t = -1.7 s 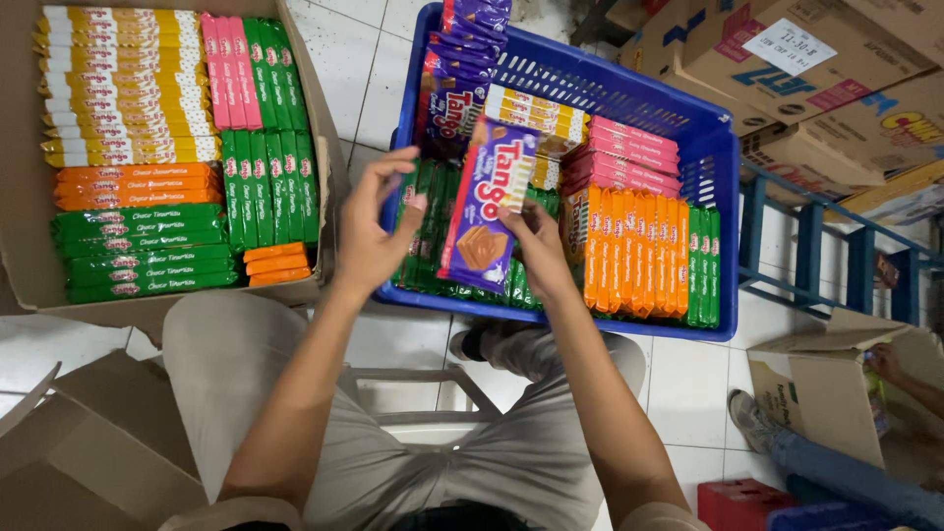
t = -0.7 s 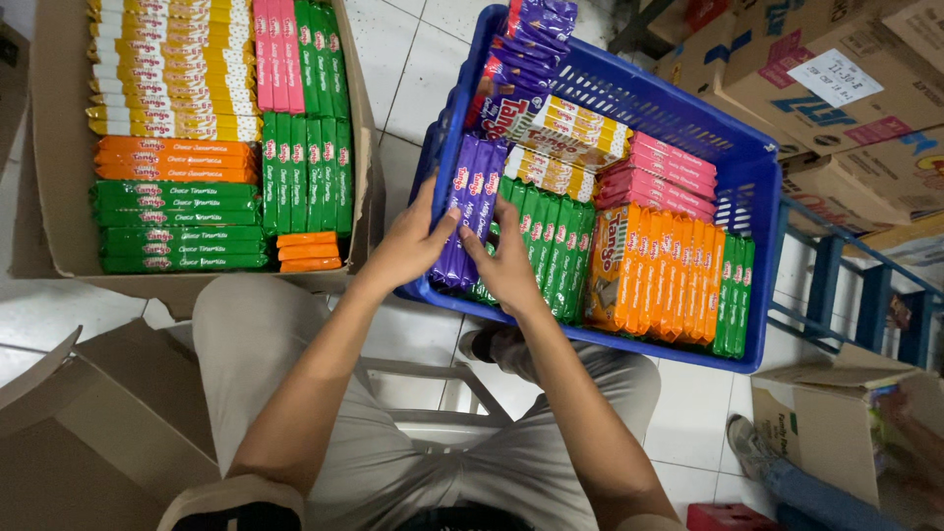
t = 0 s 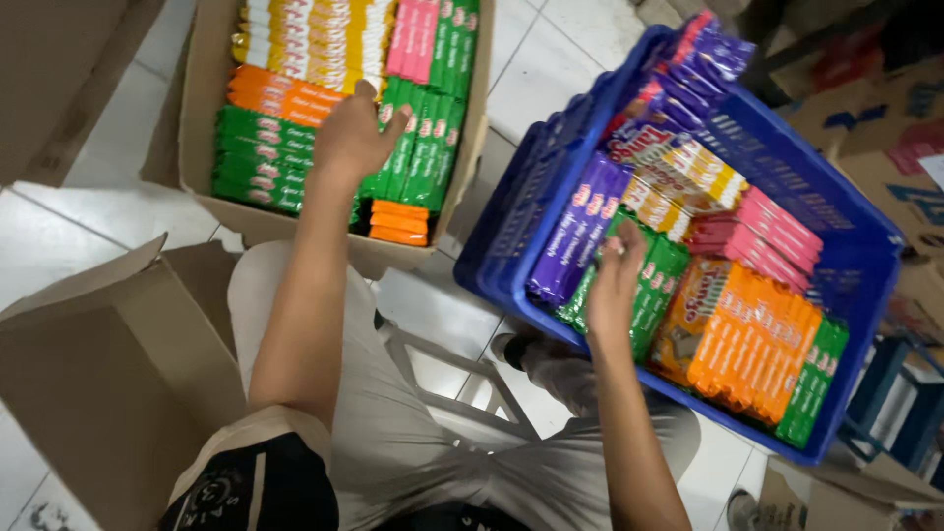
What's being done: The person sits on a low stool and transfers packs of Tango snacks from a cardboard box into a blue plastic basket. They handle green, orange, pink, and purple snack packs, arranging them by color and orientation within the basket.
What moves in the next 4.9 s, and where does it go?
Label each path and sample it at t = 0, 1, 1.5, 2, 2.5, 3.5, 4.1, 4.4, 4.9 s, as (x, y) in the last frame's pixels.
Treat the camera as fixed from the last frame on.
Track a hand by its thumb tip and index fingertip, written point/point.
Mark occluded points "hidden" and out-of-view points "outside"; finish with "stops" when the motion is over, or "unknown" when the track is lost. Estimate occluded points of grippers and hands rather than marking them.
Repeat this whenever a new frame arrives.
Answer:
bunch of orange Tango packs: (288, 99) (288, 99) (299, 100) (283, 89) (347, 29) (694, 273) (664, 281) (661, 291) (681, 285)
left hand: (407, 108)/(375, 107) (339, 183)/(341, 190) (304, 184)/(301, 178) (327, 174)/(308, 172) (274, 41)/(303, 77) (414, 222)/(398, 191) (410, 230)/(414, 203) (400, 226)/(412, 205) (399, 212)/(411, 201)
right hand: (618, 241)/(625, 221) (376, 155)/(387, 118) (346, 141)/(362, 98) (329, 128)/(338, 77) (422, 45)/(445, 41) (711, 316)/(728, 314) (656, 300)/(703, 284) (648, 328)/(694, 317) (622, 338)/(647, 322)

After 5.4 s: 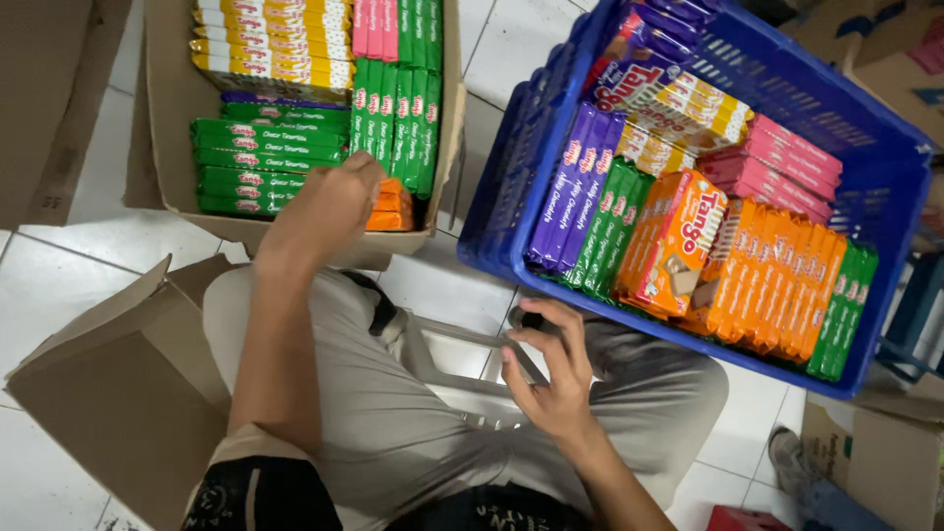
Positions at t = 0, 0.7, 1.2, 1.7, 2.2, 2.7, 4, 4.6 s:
bunch of orange Tango packs: (673, 243) (673, 243) (673, 243) (673, 243) (673, 243) (673, 243) (672, 223) (650, 237)
bunch of orange Tango packs: (383, 205) (410, 327) (740, 264) (783, 228) (655, 198) (629, 191) (619, 200) (611, 209)
left hand: (360, 201)/(365, 201) (388, 326)/(388, 323) (623, 339)/(637, 238) (694, 292)/(689, 267) (610, 206)/(610, 174) (619, 236)/(643, 215) (605, 255)/(627, 226) (606, 260)/(615, 237)
right hand: (508, 346)/(510, 335) (413, 360)/(441, 280) (700, 293)/(739, 260) (742, 291)/(825, 235) (624, 231)/(676, 168) (596, 265)/(629, 196) (635, 255)/(696, 223) (643, 263)/(674, 228)

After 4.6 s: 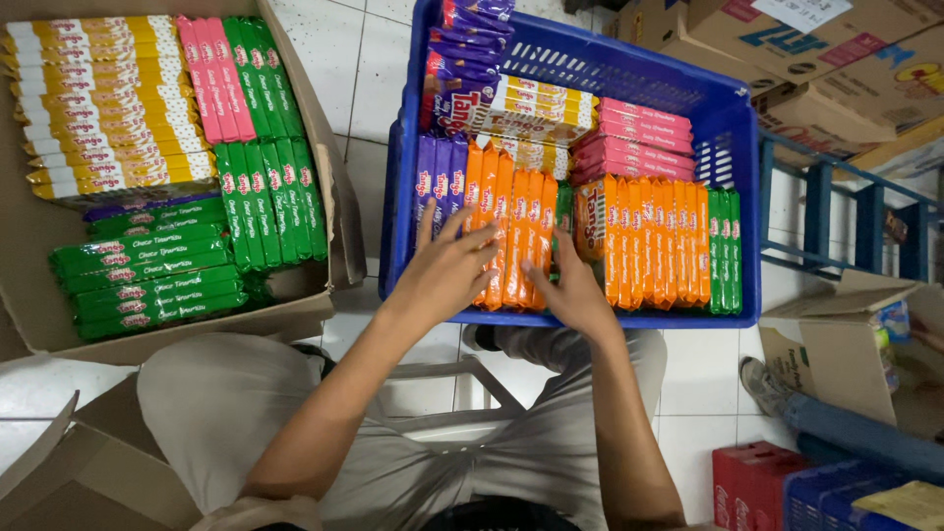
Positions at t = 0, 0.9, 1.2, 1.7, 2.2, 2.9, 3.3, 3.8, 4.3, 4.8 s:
bunch of green Tango packs: (140, 257) (140, 257) (137, 260) (121, 246) (203, 167) (713, 278) (688, 183) (583, 226) (576, 224) (578, 234)
left hand: (494, 272)/(497, 248) (220, 256)/(208, 217) (233, 274)/(214, 216) (190, 259)/(157, 190) (99, 136)/(80, 110) (625, 318)/(604, 283) (558, 313)/(554, 269) (551, 313)/(546, 265) (557, 313)/(548, 267) (510, 270)/(483, 193)
right hand: (527, 265)/(548, 224) (536, 252)/(548, 228) (543, 251)/(555, 232) (539, 252)/(550, 239) (545, 274)/(573, 237) (666, 284)/(693, 284) (637, 198)/(777, 147) (558, 244)/(604, 192) (559, 248)/(593, 211) (676, 270)/(733, 251)

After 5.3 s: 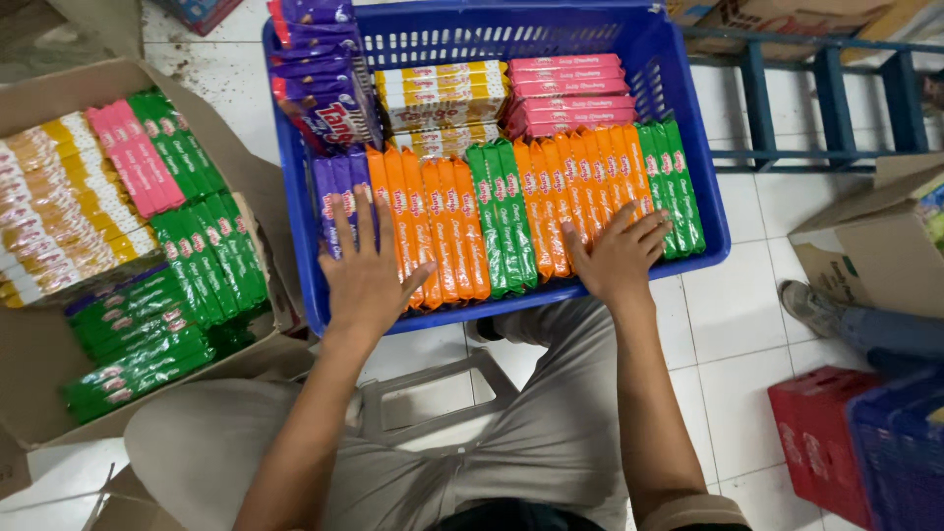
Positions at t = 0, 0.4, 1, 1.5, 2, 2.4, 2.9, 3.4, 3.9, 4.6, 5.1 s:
bunch of green Tango packs: (193, 264) (193, 264) (193, 264) (193, 264) (196, 269) (160, 289) (278, 245) (398, 229) (357, 244) (364, 233) (364, 233)
bunch of green Tango packs: (137, 373) (137, 373) (137, 373) (137, 373) (137, 373) (137, 373) (137, 373) (137, 373) (137, 373) (130, 376) (77, 335)
left hand: (436, 266)/(383, 204) (418, 297)/(390, 236) (202, 282)/(167, 279) (242, 277)/(211, 297) (226, 279)/(194, 314) (172, 280)/(132, 330) (228, 310)/(229, 275) (187, 297)/(181, 275) (239, 340)/(227, 301) (204, 337)/(167, 304) (20, 328)/outside
right hand: (568, 235)/(634, 207) (577, 228)/(623, 198) (554, 236)/(590, 200) (547, 232)/(580, 206) (545, 233)/(564, 219) (547, 231)/(566, 221) (293, 377)/(319, 271) (387, 237)/(447, 216) (358, 258)/(381, 212) (373, 302)/(386, 263) (225, 395)/(220, 352)

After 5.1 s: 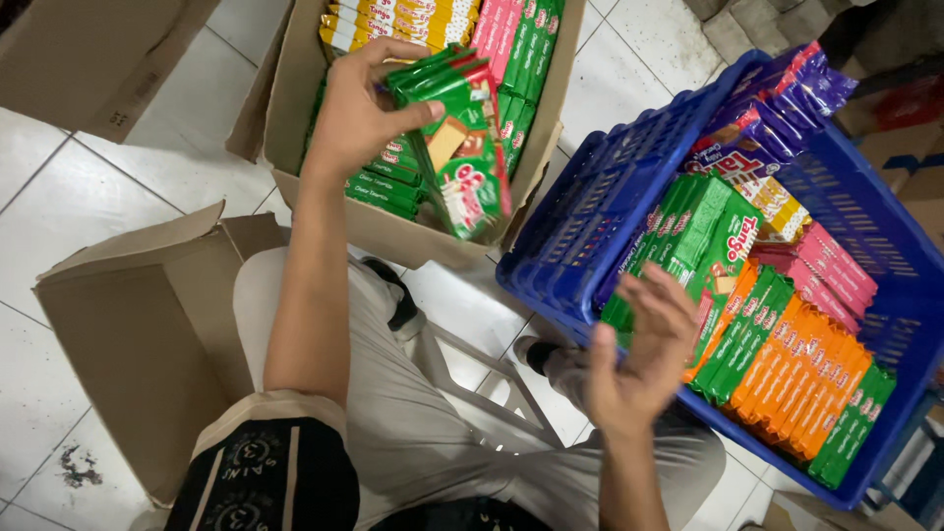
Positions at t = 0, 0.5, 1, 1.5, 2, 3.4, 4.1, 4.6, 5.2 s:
bunch of green Tango packs: (454, 143) (497, 201) (691, 271) (843, 345) (791, 330) (776, 330) stops
bunch of green Tango packs: (515, 130) (515, 130) (515, 130) (515, 130) (515, 148) (528, 117) (719, 263) (927, 400) (831, 378)
left hand: (440, 104)/(426, 62) (459, 106)/(450, 123) (487, 90)/(514, 116) (499, 190)/(478, 143) (510, 182)/(493, 154) (513, 135)/(491, 95) (581, 296)/(637, 229) (540, 115)/(536, 108) (506, 111)/(494, 97)
right hand: (606, 325)/(643, 296) (528, 296)/(539, 255) (735, 411)/(730, 312) (813, 417)/(801, 388) (754, 396)/(759, 386) (858, 525)/(852, 478) (660, 339)/(773, 287) (907, 445)/(933, 423) (855, 423)/(816, 407)

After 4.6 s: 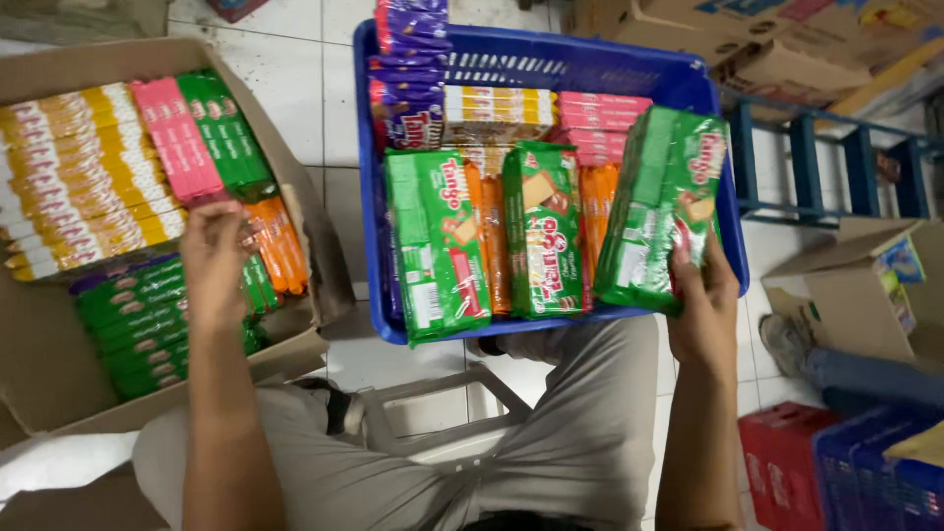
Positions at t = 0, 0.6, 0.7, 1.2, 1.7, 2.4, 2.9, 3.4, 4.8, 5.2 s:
bunch of green Tango packs: (661, 209) (627, 226) (633, 232) stops
bunch of green Tango packs: (226, 133) (226, 133) (226, 133) (226, 133) (215, 142) (236, 191) (189, 140) (637, 289) (703, 224) (696, 223)
left hand: (236, 212)/(230, 209) (241, 212)/(222, 209) (250, 208)/(209, 193) (264, 217)/(254, 170) (266, 182)/(215, 173) (270, 235)/(214, 224) (184, 243)/(127, 211) (589, 402)/(558, 310) (229, 222)/(188, 206) (248, 200)/(199, 185)
right hand: (684, 249)/(696, 212) (671, 244)/(645, 249) (721, 280)/(685, 234) (722, 297)/(693, 264) (718, 289)/(699, 267) (703, 286)/(695, 278) (712, 299)/(713, 288) (624, 361)/(637, 287) (767, 275)/(749, 248) (762, 287)/(747, 276)

